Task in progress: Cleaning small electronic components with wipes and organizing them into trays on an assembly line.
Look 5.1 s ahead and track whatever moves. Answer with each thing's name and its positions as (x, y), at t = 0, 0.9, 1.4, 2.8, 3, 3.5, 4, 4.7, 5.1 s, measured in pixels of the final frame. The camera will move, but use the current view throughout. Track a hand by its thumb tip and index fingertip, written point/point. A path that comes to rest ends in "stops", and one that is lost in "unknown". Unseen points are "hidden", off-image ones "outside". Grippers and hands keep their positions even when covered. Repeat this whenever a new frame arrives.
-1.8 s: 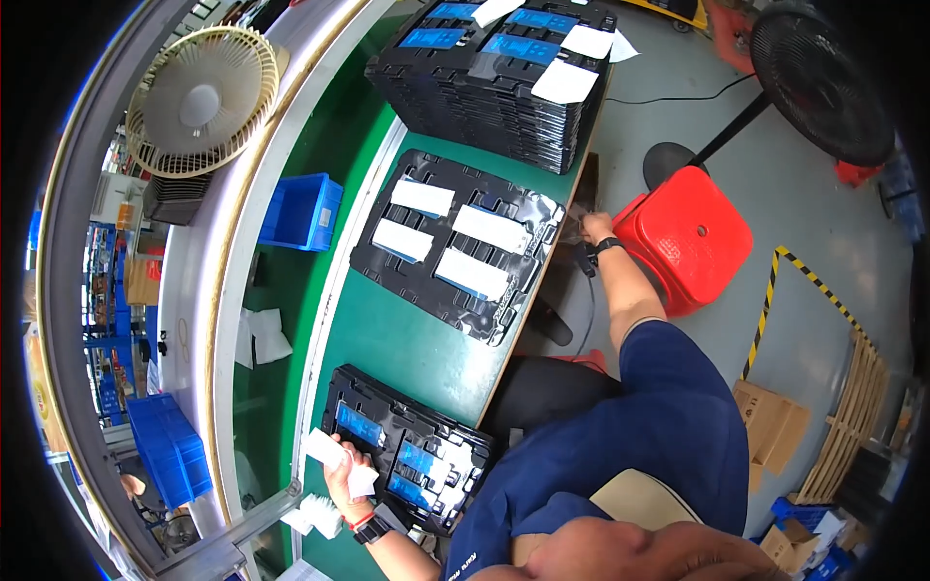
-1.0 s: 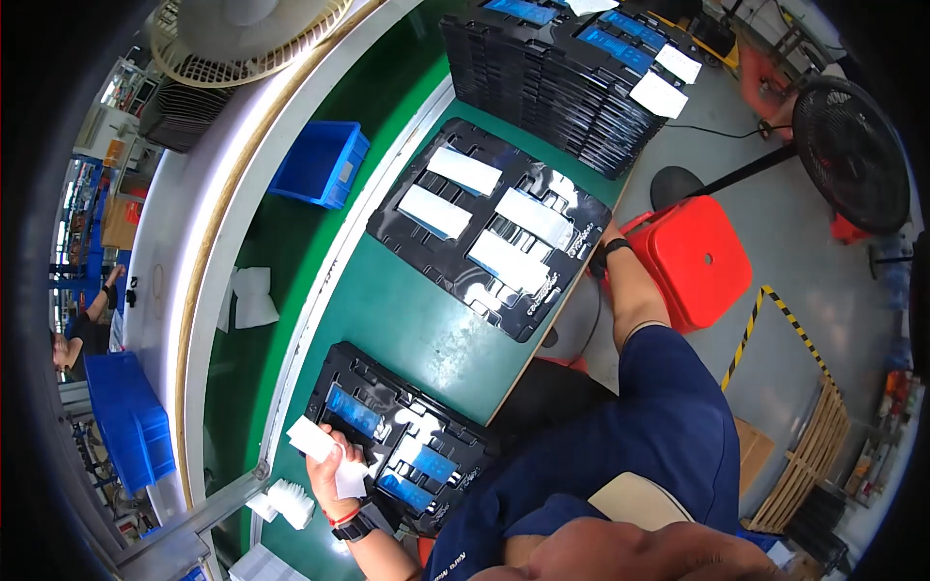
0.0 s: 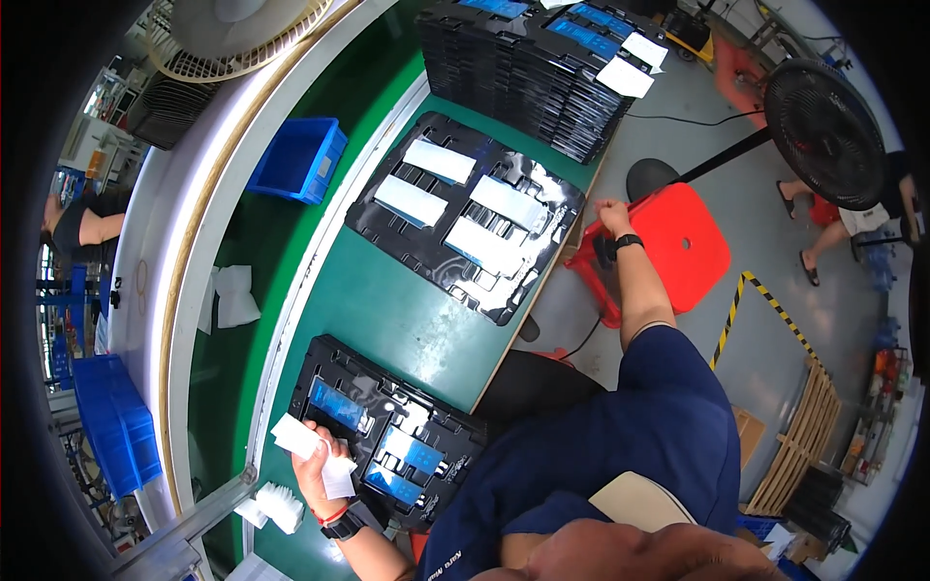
bunch of white wipes: (312, 450) (335, 497) (311, 482) (302, 433) (266, 456) (252, 471) (294, 430) (304, 414) (315, 422)
blue flat electronic component: (337, 405) (337, 405) hidden hidden (304, 448) (285, 463) (323, 451) (314, 453) (314, 453)
thin white wipe sheet: hidden (317, 455) (338, 435) (321, 431) (316, 447) (339, 446) hidden hidden hidden
left hand: (320, 445)/(309, 424) (343, 485)/(337, 480) (310, 470)/(305, 463) (312, 441)/(307, 431) (285, 455)/(277, 446) (267, 463)/(255, 454) (311, 436)/(303, 424) (319, 423)/(301, 404) (322, 427)/(312, 417)
right hand: (596, 207)/(591, 202) (389, 413)/(382, 402) (324, 435)/(303, 431) (323, 431)/(326, 428) (315, 446)/(320, 442) (323, 438)/(327, 432) (318, 414)/(316, 412) (338, 362)/(318, 353) (449, 231)/(444, 213)

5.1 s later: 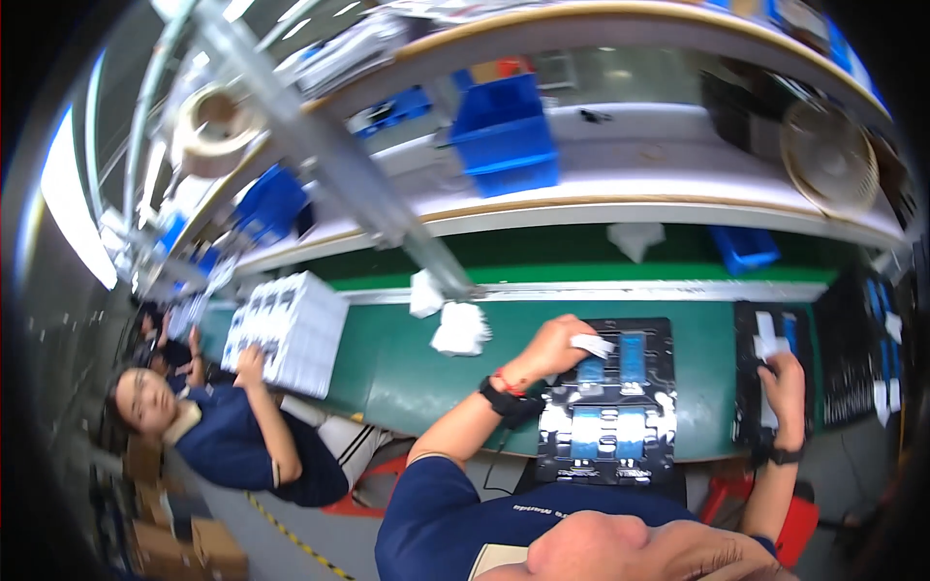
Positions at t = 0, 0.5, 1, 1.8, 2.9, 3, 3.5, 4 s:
bunch of white wipes: (590, 344) (597, 364) (608, 365) (582, 368) (549, 354) (569, 363) (591, 374) (602, 367)
thin white wipe sheet: (772, 346) (772, 346) (772, 346) (772, 346) (772, 322) (766, 320) (771, 325) (780, 322)
left hand: (586, 352)/(594, 340) (594, 374)/(596, 358) (606, 383)/(607, 356) (579, 382)/(581, 357) (541, 362)/(557, 351) (565, 375)/(578, 349) (589, 390)/(593, 361) (599, 386)/(599, 358)
right hand: (762, 373)/(770, 362) (766, 369)/(771, 358) (767, 383)/(773, 373) (747, 385)/(753, 379) (770, 325)/(773, 311) (773, 329)/(775, 320) (790, 326)/(792, 326) (797, 324)/(796, 319)

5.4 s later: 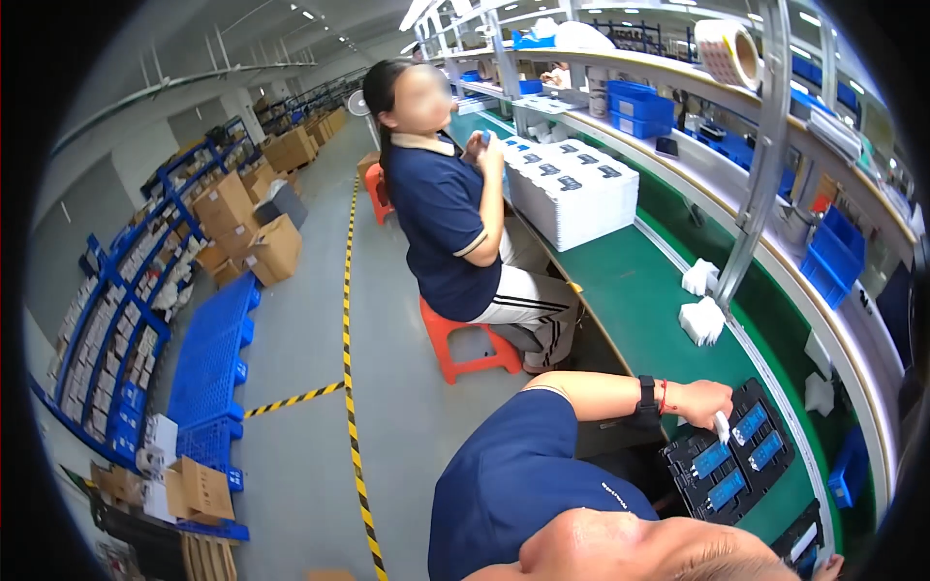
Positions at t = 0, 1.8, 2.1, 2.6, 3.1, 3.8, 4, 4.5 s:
bunch of white wipes: (721, 424) (722, 432) (706, 409) (701, 392) (708, 396) (706, 397) (711, 402) (736, 414)
thin white wipe sheet: hidden hidden (810, 572) (803, 566) (802, 566) (819, 546) (811, 556) (811, 556)
left hand: (713, 433)/(719, 424) (711, 441)/(733, 426) (697, 417)/(719, 405) (692, 409)/(711, 393) (700, 411)/(719, 395) (698, 411)/(719, 396) (702, 413)/(724, 398) (742, 429)/(749, 417)

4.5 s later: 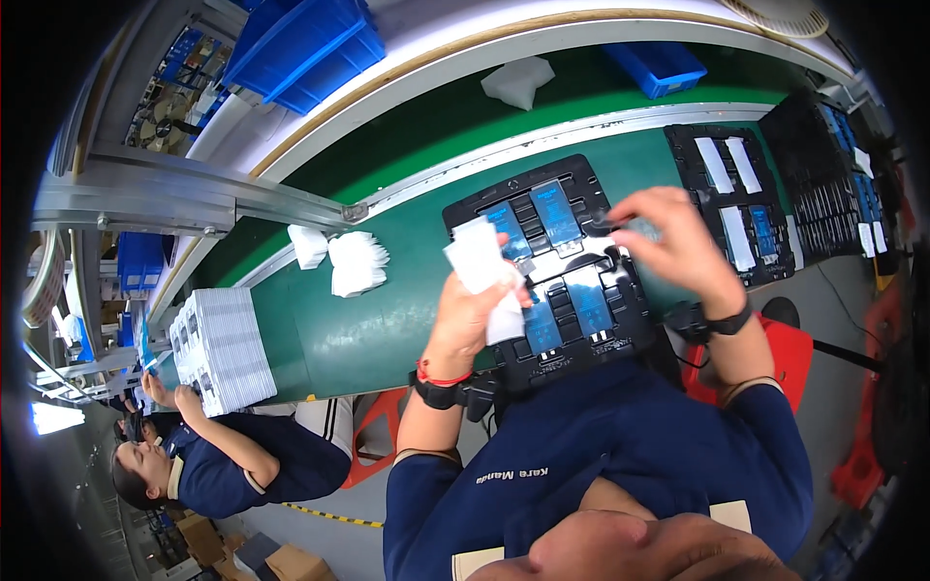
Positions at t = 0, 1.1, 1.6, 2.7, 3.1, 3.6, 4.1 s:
bunch of white wipes: (487, 273) (534, 299) (536, 298) (539, 288) (529, 309) (508, 305) (454, 284)
blue flat electronic component: (506, 231) (504, 235) (524, 206) (529, 215) (521, 221) (514, 241) (511, 238)
left hand: (511, 279)/(501, 239) (509, 312)/(524, 281) (511, 310)/(525, 277) (512, 286)/(528, 268) (501, 310)/(519, 285) (494, 307)/(502, 285) (473, 282)/(469, 261)
right hand: (627, 234)/(629, 215) (509, 213)/(513, 196) (529, 184)/(529, 174) (533, 192)/(532, 184) (523, 198)/(521, 192) (505, 210)/(508, 201) (528, 258)/(518, 236)

